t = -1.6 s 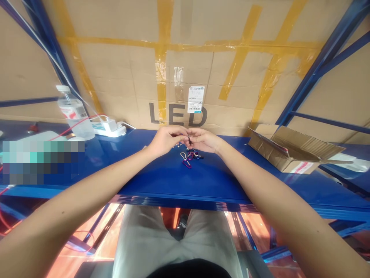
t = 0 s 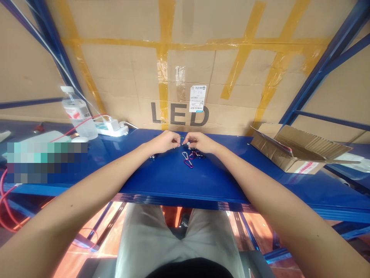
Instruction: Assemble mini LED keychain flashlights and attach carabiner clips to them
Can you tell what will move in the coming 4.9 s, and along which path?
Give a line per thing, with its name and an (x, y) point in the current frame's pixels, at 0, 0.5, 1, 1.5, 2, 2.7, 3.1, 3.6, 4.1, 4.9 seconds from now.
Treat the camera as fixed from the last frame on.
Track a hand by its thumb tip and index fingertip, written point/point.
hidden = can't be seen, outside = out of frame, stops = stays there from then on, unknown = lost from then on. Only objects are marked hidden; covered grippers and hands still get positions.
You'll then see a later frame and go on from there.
left hand: (179, 146)/(179, 147) (187, 140)/(189, 143) (186, 142)/(187, 145) (185, 144)/(187, 147) (186, 143)/(188, 146) (185, 145)/(189, 146) (176, 139)/(187, 140) (180, 145)/(182, 148) (187, 138)/(188, 141) (187, 143)/(189, 146)

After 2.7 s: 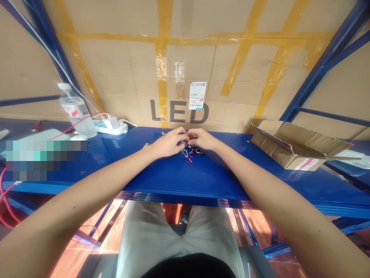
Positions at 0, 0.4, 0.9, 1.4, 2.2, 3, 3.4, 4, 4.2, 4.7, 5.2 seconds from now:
black mini flashlight body: hidden (188, 140) (189, 140) hidden hidden (189, 135) (189, 136) (185, 134) (182, 136) (177, 137) (179, 135)
silver flashlight end cap: hidden hidden hidden hidden hidden hidden (183, 137) (183, 132) (182, 130) (180, 131) (182, 129)
left hand: (185, 143)/(189, 144) (176, 137)/(187, 137) (180, 143)/(182, 145) (187, 135)/(188, 138) (187, 140)/(189, 144) (184, 146)/(188, 145) (184, 139)/(183, 139) (181, 132)/(185, 128) (181, 127)/(180, 126) (176, 126)/(177, 126) (181, 127)/(182, 126)
right hand: (188, 144)/(187, 140) (188, 144)/(186, 141) (191, 143)/(188, 140) (188, 142)/(186, 139) (188, 143)/(188, 139) (189, 139)/(189, 135) (189, 139)/(189, 135) (185, 139)/(186, 134) (182, 136)/(183, 132) (179, 136)/(180, 134) (183, 127)/(186, 130)

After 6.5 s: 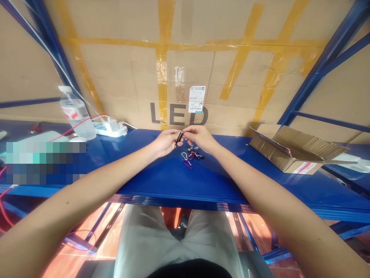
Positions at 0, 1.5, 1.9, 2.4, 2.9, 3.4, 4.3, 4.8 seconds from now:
black mini flashlight body: (179, 137) (178, 136) (178, 135) (175, 133) stops
right hand: (183, 134)/(182, 134) (186, 134)/(188, 137) (186, 134)/(189, 137) stops

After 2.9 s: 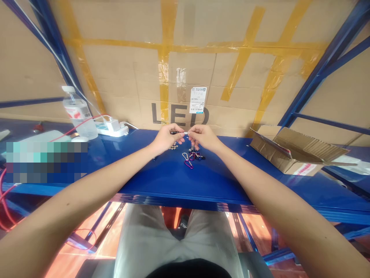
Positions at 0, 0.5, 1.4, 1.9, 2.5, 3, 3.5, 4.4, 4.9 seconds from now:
left hand: (186, 134)/(184, 133) (188, 134)/(185, 134) (186, 134)/(183, 131) (186, 134)/(183, 131) (182, 130)/(181, 124) (184, 137)/(182, 137) (180, 134)/(183, 137) (186, 137)/(183, 143) (183, 138)/(183, 141)

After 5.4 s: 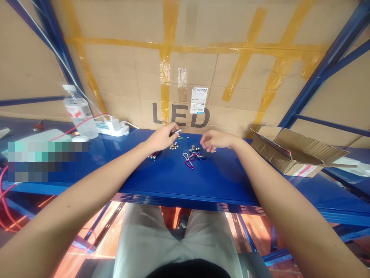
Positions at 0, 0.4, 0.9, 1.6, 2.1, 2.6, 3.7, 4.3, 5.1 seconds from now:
black mini flashlight body: (174, 133) (173, 135) (176, 137) (180, 136) (181, 134) (181, 135) stops
silver flashlight end cap: (179, 130) (178, 134) (180, 136) (185, 135) stops
small metal carabiner clip: (201, 157) (201, 156) (202, 155) (190, 134) (190, 134) (191, 135) (191, 139) (191, 137) (189, 136)
left hand: (178, 134)/(178, 134) (177, 137)/(178, 137) (178, 138)/(180, 140) (188, 137)/(181, 143) (184, 134)/(185, 135) (190, 137)/(185, 139) (186, 140)/(188, 138) (188, 137)/(190, 138) (186, 136)/(185, 140)
right hand: (200, 150)/(201, 147) (201, 164)/(203, 159) (207, 158)/(207, 155) (188, 139)/(189, 136) (187, 137)/(190, 136) (188, 135)/(193, 135) (189, 137)/(195, 143) (193, 136)/(196, 142) (189, 137)/(190, 142)

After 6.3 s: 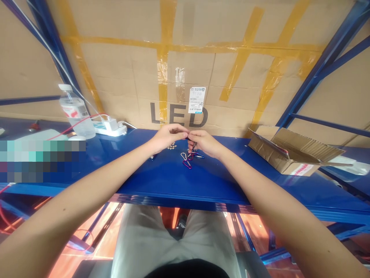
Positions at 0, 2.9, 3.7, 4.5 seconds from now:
black mini flashlight body: (186, 134) (177, 141) stops
left hand: (189, 136)/(187, 134) (163, 115)/(187, 126) stops
right hand: (185, 136)/(189, 142) (181, 141)/(177, 145) stops

